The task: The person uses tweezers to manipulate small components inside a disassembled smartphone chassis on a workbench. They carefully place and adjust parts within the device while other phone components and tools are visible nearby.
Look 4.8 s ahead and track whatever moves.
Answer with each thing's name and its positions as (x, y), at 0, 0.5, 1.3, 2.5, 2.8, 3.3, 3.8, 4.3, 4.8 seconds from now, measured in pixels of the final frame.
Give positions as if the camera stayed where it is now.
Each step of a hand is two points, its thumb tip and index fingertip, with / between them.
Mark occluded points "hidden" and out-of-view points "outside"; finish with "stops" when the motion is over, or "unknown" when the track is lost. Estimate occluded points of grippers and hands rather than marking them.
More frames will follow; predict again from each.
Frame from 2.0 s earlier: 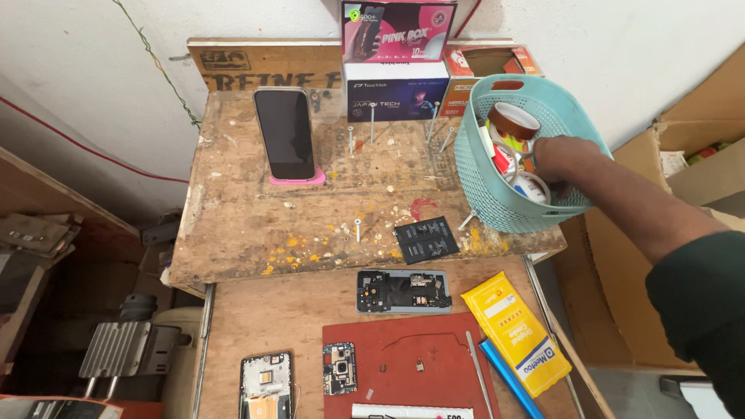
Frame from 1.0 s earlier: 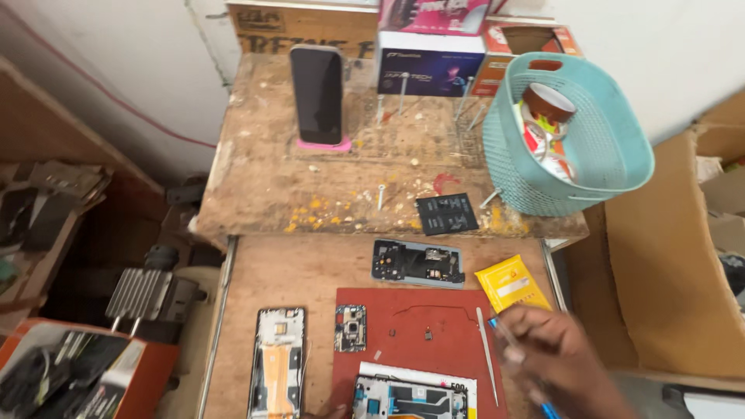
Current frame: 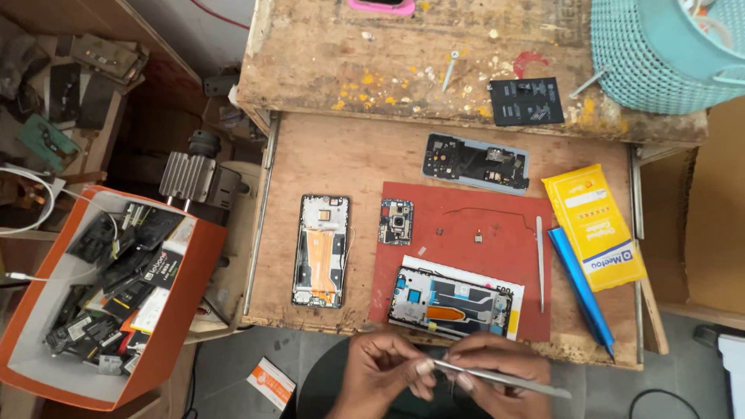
metal tweezers: (501, 377) (457, 317) (449, 312) (449, 276) (447, 273) (446, 267) stops
left hand: (422, 359)/(419, 360) (392, 326)/(385, 289) (391, 321)/(383, 293) stops
right hand: (456, 372)/(450, 356) (421, 307)/(418, 295) (415, 303)/(411, 290) (416, 287)/(414, 282) (418, 287)/(413, 281) (421, 283)/(415, 279) (422, 282)/(417, 279) (418, 279)/(415, 276) (417, 273)/(416, 275)

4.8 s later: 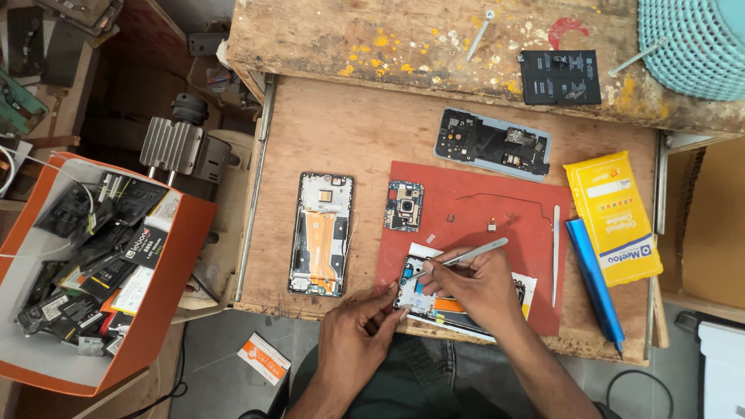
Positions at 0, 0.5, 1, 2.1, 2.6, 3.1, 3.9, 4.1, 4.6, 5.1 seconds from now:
metal tweezers: (460, 258) (458, 261) (470, 291) (539, 235) (534, 230) (534, 275) (474, 274) (472, 274) (475, 274) (491, 278)
left hand: (401, 315)/(394, 290) (401, 314)/(395, 290) (410, 328)/(404, 313) (368, 294)/(369, 286) (366, 302)/(374, 293) (376, 296)/(375, 284) (406, 304)/(403, 276) (413, 294)/(408, 272) (419, 287)/(414, 275) (412, 281)/(411, 275)
right hand: (430, 266)/(427, 267) (434, 268)/(428, 266) (447, 301)/(440, 299) (522, 237)/(525, 224) (530, 238)/(533, 217) (517, 273)/(529, 263) (479, 266)/(478, 269) (478, 266)/(476, 268) (479, 266)/(477, 270) (491, 276)/(493, 276)

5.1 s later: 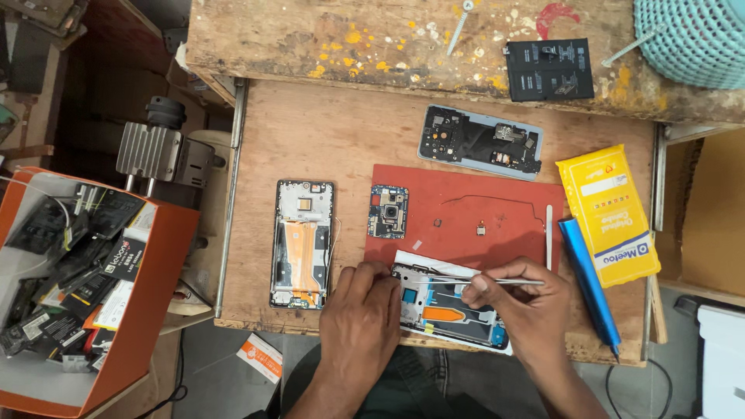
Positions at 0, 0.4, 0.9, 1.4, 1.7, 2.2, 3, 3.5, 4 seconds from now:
metal tweezers: (480, 282) (461, 301) (453, 304) (454, 303) (455, 305) (458, 308) (467, 302) (520, 277) (534, 276)
left hand: (396, 290)/(394, 284) (392, 288)/(393, 283) (390, 294)/(392, 284) (384, 296)/(390, 285) (381, 300)/(391, 285) (379, 310)/(390, 282) (393, 286)/(394, 281) stops
right hand: (480, 280)/(482, 280) (473, 313)/(472, 297) (460, 312)/(459, 299) (459, 312)/(460, 298) (457, 312)/(458, 300) (456, 314)/(458, 302) (467, 309)/(466, 298) (517, 286)/(521, 270) (507, 272)/(512, 253)

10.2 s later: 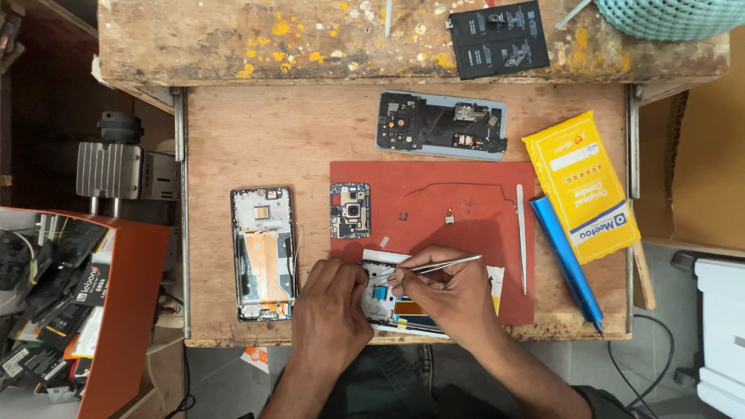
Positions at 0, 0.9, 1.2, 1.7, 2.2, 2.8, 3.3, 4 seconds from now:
left hand: (355, 289)/(360, 283) (357, 292)/(360, 282) (355, 290)/(358, 280) (346, 289)/(350, 277) (343, 282)/(344, 274) (342, 281)/(343, 267) (328, 278)/(334, 269) (303, 282)/(291, 282)

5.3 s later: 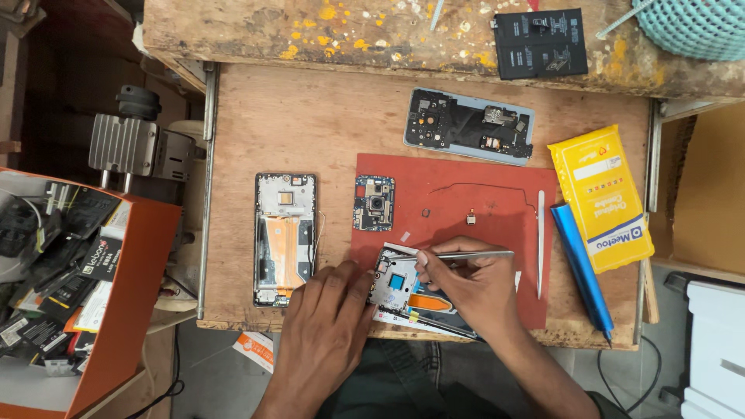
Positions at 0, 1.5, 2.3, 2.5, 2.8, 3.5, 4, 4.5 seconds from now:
metal tweezers: (459, 256) (459, 280) stops
left hand: (373, 310)/(369, 272) (380, 312)/(372, 265) (384, 309)/(379, 260) (384, 310)/(379, 264) (382, 311)/(380, 265) (385, 316)/(380, 271) (382, 304)/(379, 266) (390, 282)/(384, 271)
right hand: (424, 258)/(422, 258) (428, 279)/(430, 274) stops

